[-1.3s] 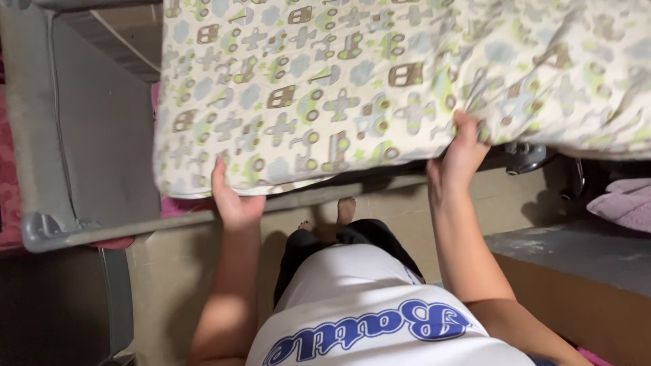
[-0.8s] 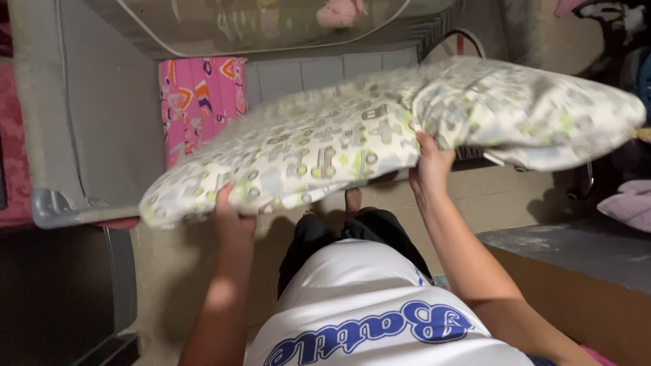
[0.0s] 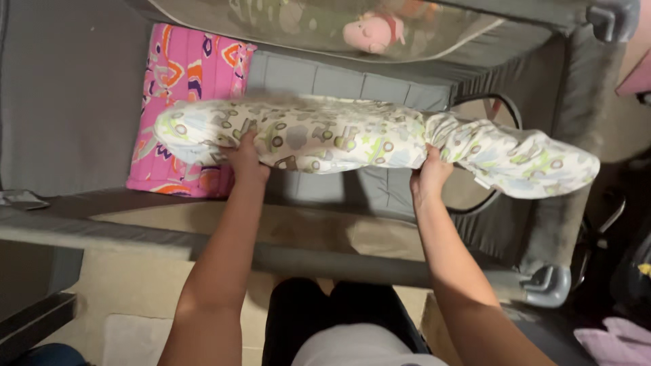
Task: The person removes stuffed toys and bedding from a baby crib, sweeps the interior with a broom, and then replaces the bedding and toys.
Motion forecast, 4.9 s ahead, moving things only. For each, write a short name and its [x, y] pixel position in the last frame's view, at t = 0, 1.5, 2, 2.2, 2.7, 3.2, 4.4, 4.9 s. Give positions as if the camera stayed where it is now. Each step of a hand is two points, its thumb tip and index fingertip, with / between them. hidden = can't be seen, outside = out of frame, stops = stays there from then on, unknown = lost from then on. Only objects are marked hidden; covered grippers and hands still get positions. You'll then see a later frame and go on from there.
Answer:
vehicle-print crib mattress: [366, 140] [335, 136] [336, 154] [333, 160] [335, 163] [341, 157] [364, 138] [364, 138]
left hand: [255, 131]/[226, 130] [224, 163]/[204, 145] [229, 193]/[216, 188] [235, 195]/[225, 192] [260, 198]/[244, 190] [267, 198]/[262, 197] [533, 293]/[532, 278] [610, 244]/[618, 217]
right hand: [428, 144]/[435, 135] [381, 194]/[373, 188] [372, 203]/[372, 200] [378, 206]/[377, 204] [358, 213]/[363, 214] [351, 211]/[356, 210] [521, 261]/[512, 252] [588, 209]/[572, 209]

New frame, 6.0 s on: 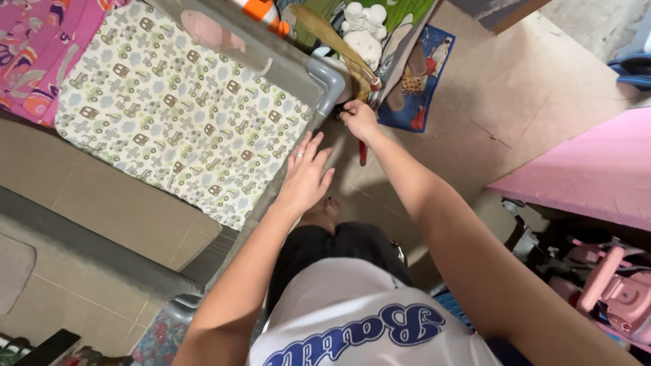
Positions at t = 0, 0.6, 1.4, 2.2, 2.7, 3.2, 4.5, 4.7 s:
straw broom with red handle: [358, 81] [352, 64] [423, 21] outside outside outside stops
pale blue and white dolphin plush: hidden [323, 77] [323, 77] [323, 77] [323, 77] [325, 110] [121, 146] [111, 134]
small white plush animal: [361, 36] [361, 36] [361, 36] [361, 36] [361, 36] [364, 57] [161, 54] [152, 64]
left hand: [331, 172]/[331, 150] [354, 111]/[351, 90] [389, 75]/[386, 56] [399, 49]/[394, 34] [376, 60]/[364, 59] [323, 84]/[319, 78] [120, 124]/[96, 137] [150, 88]/[99, 98]
right hand: [343, 114]/[347, 108] [360, 94]/[357, 78] [451, 41]/[438, 33] outside outside [376, 43]/[380, 30] [158, 22]/[158, 7] [175, 27]/[164, 12]

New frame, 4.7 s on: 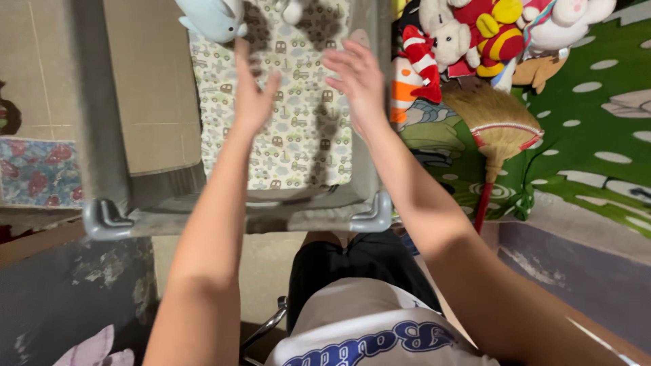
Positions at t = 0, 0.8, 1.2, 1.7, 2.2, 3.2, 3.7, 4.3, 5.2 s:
pink-hooded My Melody plush: [561, 18] [561, 18] [561, 18] [561, 18] outside outside stops
red and yellow bee plush: [497, 36] [497, 36] [497, 36] [497, 36] [497, 36] [497, 36] [486, 44] [434, 65] outside
white bear plush in red outfit: [454, 39] [454, 39] [454, 39] [454, 39] [454, 39] [454, 39] [454, 39] [403, 23] outside
left hand: [277, 72]/[240, 37] [447, 83]/[446, 70] [474, 80]/[476, 64] [436, 76]/[433, 62] [452, 85]/[447, 74] [419, 94]/[412, 82] [422, 102]/[417, 92] [444, 77]/[422, 57] outside
right hand: [343, 68]/[348, 49] [491, 27]/[496, 29] outside outside [522, 31]/[566, 29] outside [477, 50]/[488, 35] [472, 39]/[464, 34] outside

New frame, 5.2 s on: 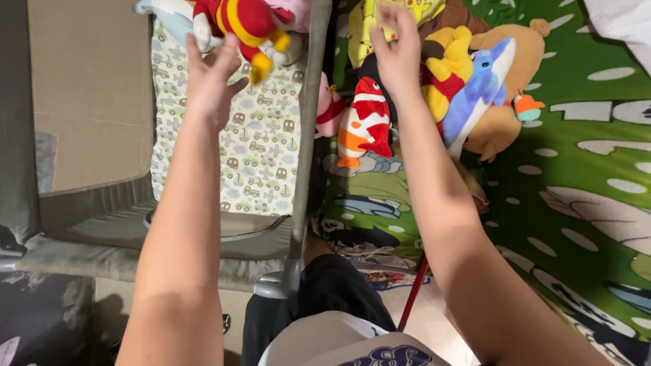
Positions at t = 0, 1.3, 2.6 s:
red and yellow bee plush: [249, 25] [248, 42] [248, 42]
red and white striped fish plush: [372, 114] [336, 58] [332, 41]
orange clownfish plush: [352, 137] [358, 132] [375, 168]
pink pig plush in red dress: [329, 108] [329, 108] [362, 63]
left hand: [236, 42]/[201, 37] [348, 154]/[341, 144] [377, 176]/[354, 154]
right hand: [372, 33]/[381, 15] [362, 112]/[376, 94] [389, 82]/[391, 74]

